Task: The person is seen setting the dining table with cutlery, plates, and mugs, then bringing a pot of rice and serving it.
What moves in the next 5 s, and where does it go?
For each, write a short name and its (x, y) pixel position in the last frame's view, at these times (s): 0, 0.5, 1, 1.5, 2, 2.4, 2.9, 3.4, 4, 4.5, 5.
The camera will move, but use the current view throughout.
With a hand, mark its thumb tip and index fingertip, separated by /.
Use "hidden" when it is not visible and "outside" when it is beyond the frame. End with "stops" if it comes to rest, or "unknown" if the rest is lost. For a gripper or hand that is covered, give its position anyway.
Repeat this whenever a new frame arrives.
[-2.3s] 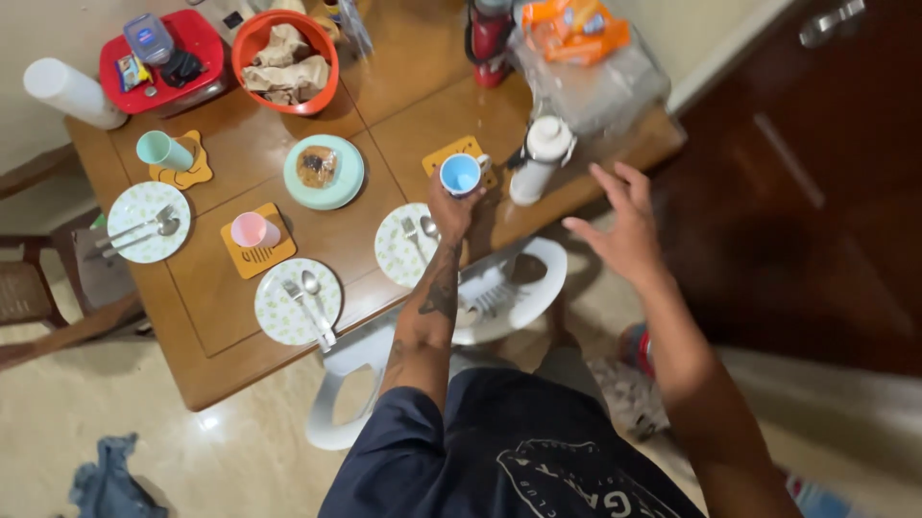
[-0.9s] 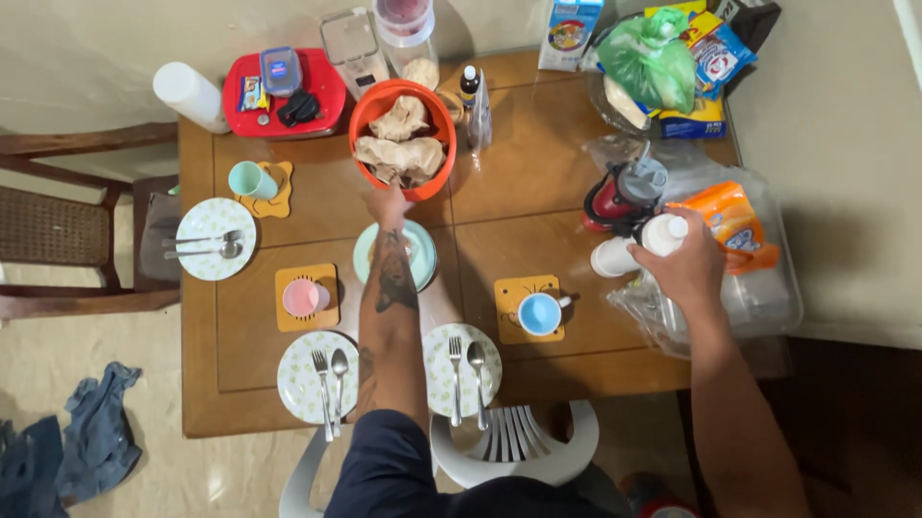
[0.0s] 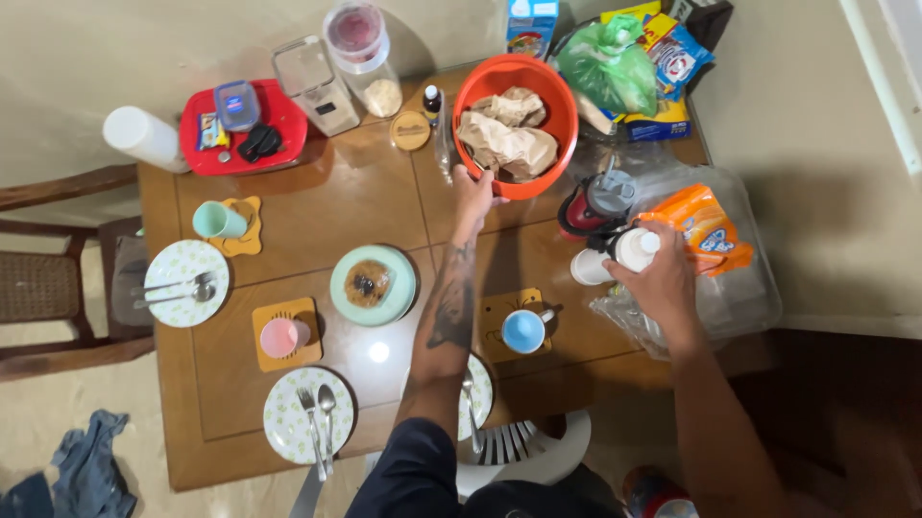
orange bowl with paper bags: (516, 127) (501, 111) stops
clear pouch with black label: (445, 144) (445, 144) (442, 124) (434, 150) (418, 74) (429, 45) (424, 67) (431, 56) stops
left hand: (490, 170)/(479, 167) (495, 149)/(480, 160) (437, 125)/(433, 123) (416, 128)/(418, 125) (368, 155)/(350, 120) (354, 167)/(342, 141) (363, 181)/(353, 160) (365, 190)/(356, 171) (332, 240)/(318, 221) (323, 268)/(308, 251) (311, 291)/(295, 275)
right hand: (607, 265)/(646, 224) (607, 263)/(646, 226) (602, 267)/(649, 214) (446, 148)/(442, 111) (417, 38)/(421, 33) (432, 12)/(433, 12) (431, 36)/(431, 35) (406, 91)/(414, 85) (409, 159)/(401, 130) (406, 166)/(400, 143) (407, 149)/(406, 136)

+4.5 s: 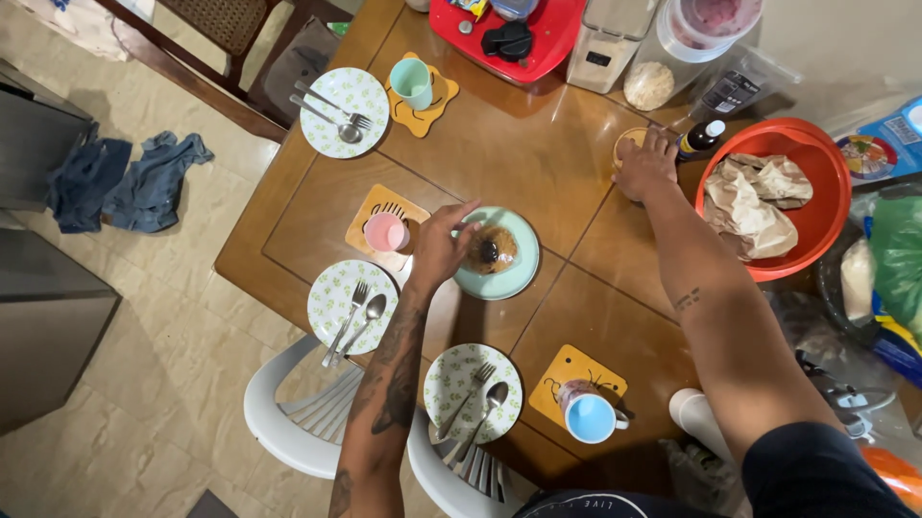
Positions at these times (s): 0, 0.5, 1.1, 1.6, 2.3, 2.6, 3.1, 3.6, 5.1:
small jar with wooden lid: (634, 148) (644, 133) (651, 143) stops
left hand: (477, 226)/(478, 200) (451, 238)/(449, 212) (460, 232)/(459, 206) (436, 247)/(434, 222) (418, 346)/(419, 320) (455, 451)/(459, 423) outside outside outside
right hand: (612, 176)/(627, 150) (625, 159)/(635, 144) (572, 134)/(584, 122) (496, 97)/(507, 77) (532, 333)/(540, 308) (573, 508)/(596, 509) outside outside outside

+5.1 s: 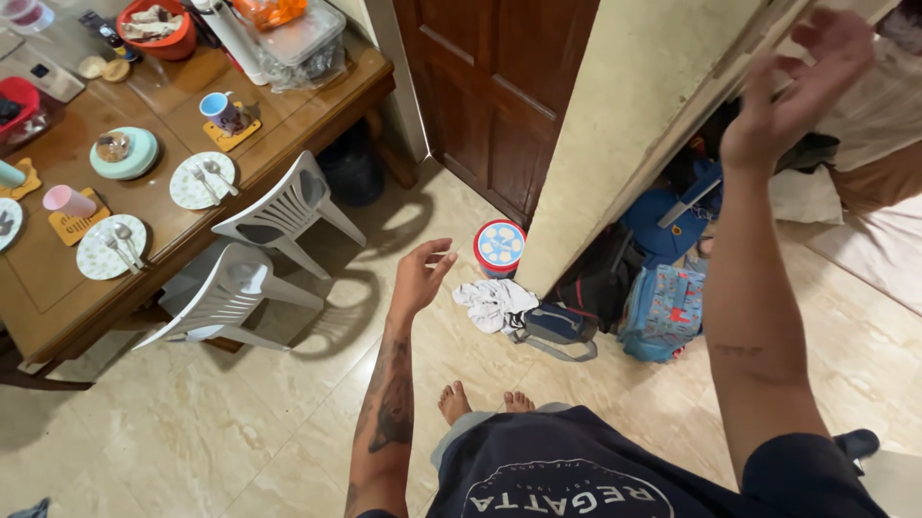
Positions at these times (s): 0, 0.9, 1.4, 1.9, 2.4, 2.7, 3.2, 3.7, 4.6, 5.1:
round mint-green container: (124, 152) (124, 152) (124, 152) (124, 152) (124, 152) (124, 152) (132, 149) (102, 106) (85, 87) (91, 89)
left hand: (453, 255)/(449, 241) (450, 258)/(444, 246) (345, 247)/(340, 237) (207, 237)/(204, 231) (168, 240)/(153, 239) (155, 191)/(116, 182) (138, 163)/(86, 151) (117, 123)/(67, 115) (105, 101)/(51, 100) (177, 113)/(167, 96)
right hand: (758, 62)/(847, 24) (713, 55)/(730, 33) unknown

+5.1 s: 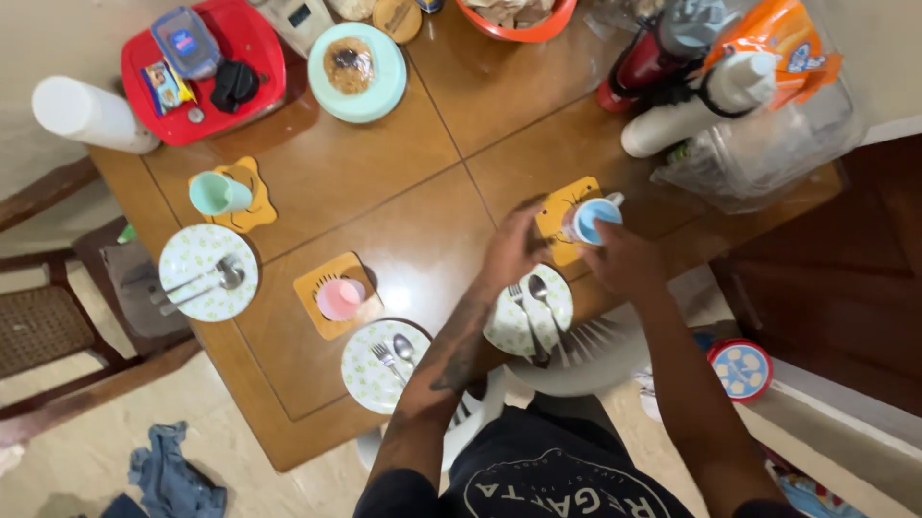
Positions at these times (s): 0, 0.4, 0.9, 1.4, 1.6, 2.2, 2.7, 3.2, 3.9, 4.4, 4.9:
blue plastic cup: (596, 220) (598, 223) (599, 217) (598, 219) (599, 220) (600, 219) (602, 214) (605, 218) (587, 208) (609, 205) (488, 252)
white and purple mug: (585, 223) (593, 225) (594, 220) (591, 219) (593, 220) (595, 219) (598, 214) (596, 216) (586, 210) (616, 218) (593, 221)
left hand: (547, 240)/(538, 202) (591, 246)/(581, 203) (591, 230)/(592, 200) (599, 241)/(590, 201) (601, 244)/(590, 201) (605, 238)/(592, 200) (603, 232)/(593, 198) (609, 243)/(592, 189) (592, 235)/(587, 238) (612, 239)/(615, 227) (511, 272)/(498, 267)
right hand: (582, 249)/(595, 225) (583, 245)/(584, 243) (586, 245)/(585, 237) (585, 237)/(587, 235) (595, 241)/(594, 237) (607, 244)/(605, 239) (601, 239)/(605, 230) (606, 255)/(602, 235) (621, 232)/(620, 230) (631, 236)/(637, 214) (611, 258)/(629, 231)

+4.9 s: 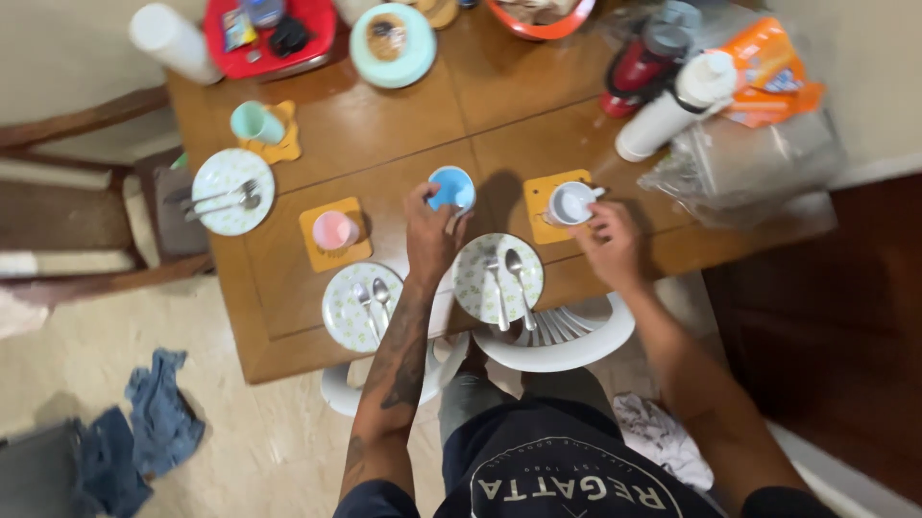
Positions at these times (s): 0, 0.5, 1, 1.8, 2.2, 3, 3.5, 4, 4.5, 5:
blue plastic cup: (451, 190) (291, 361) outside outside outside outside outside outside outside outside
left hand: (469, 214)/(456, 203) (322, 362)/(263, 366) (154, 514)/outside outside outside outside outside outside outside outside
right hand: (570, 230)/(588, 206) (332, 361)/(299, 311) (175, 512)/(141, 490) outside outside outside outside outside outside outside

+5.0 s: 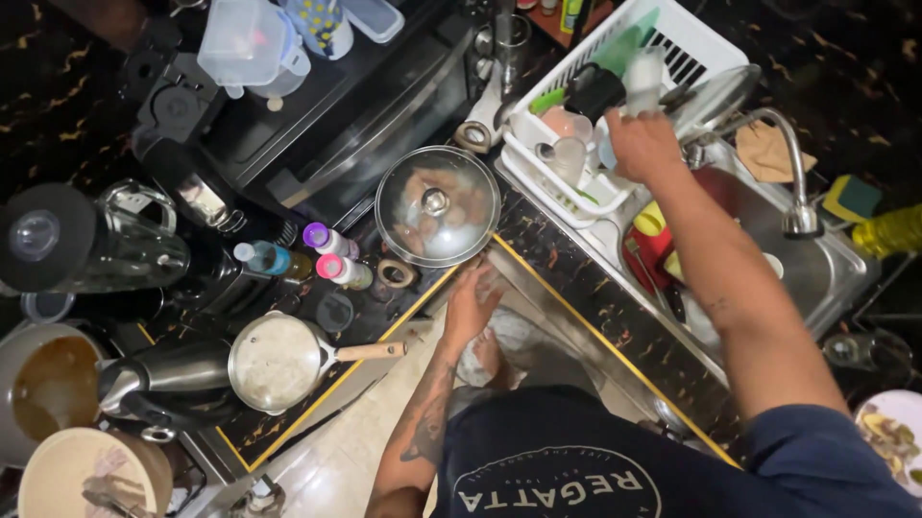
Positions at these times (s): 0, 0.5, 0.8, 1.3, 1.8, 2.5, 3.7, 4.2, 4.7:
pot of rice with glass lid and wooden handle: (277, 363) (277, 363) (277, 363) (284, 342) (294, 400) outside outside outside outside
left hand: (501, 296)/(491, 268) (506, 296)/(490, 279) (482, 332)/(464, 319) (429, 472)/(412, 473) outside outside outside outside outside
right hand: (618, 163)/(618, 119) (591, 183)/(580, 126) (465, 238)/(460, 218) (348, 343)/(369, 336) (371, 410)/(393, 399) outside outside outside outside

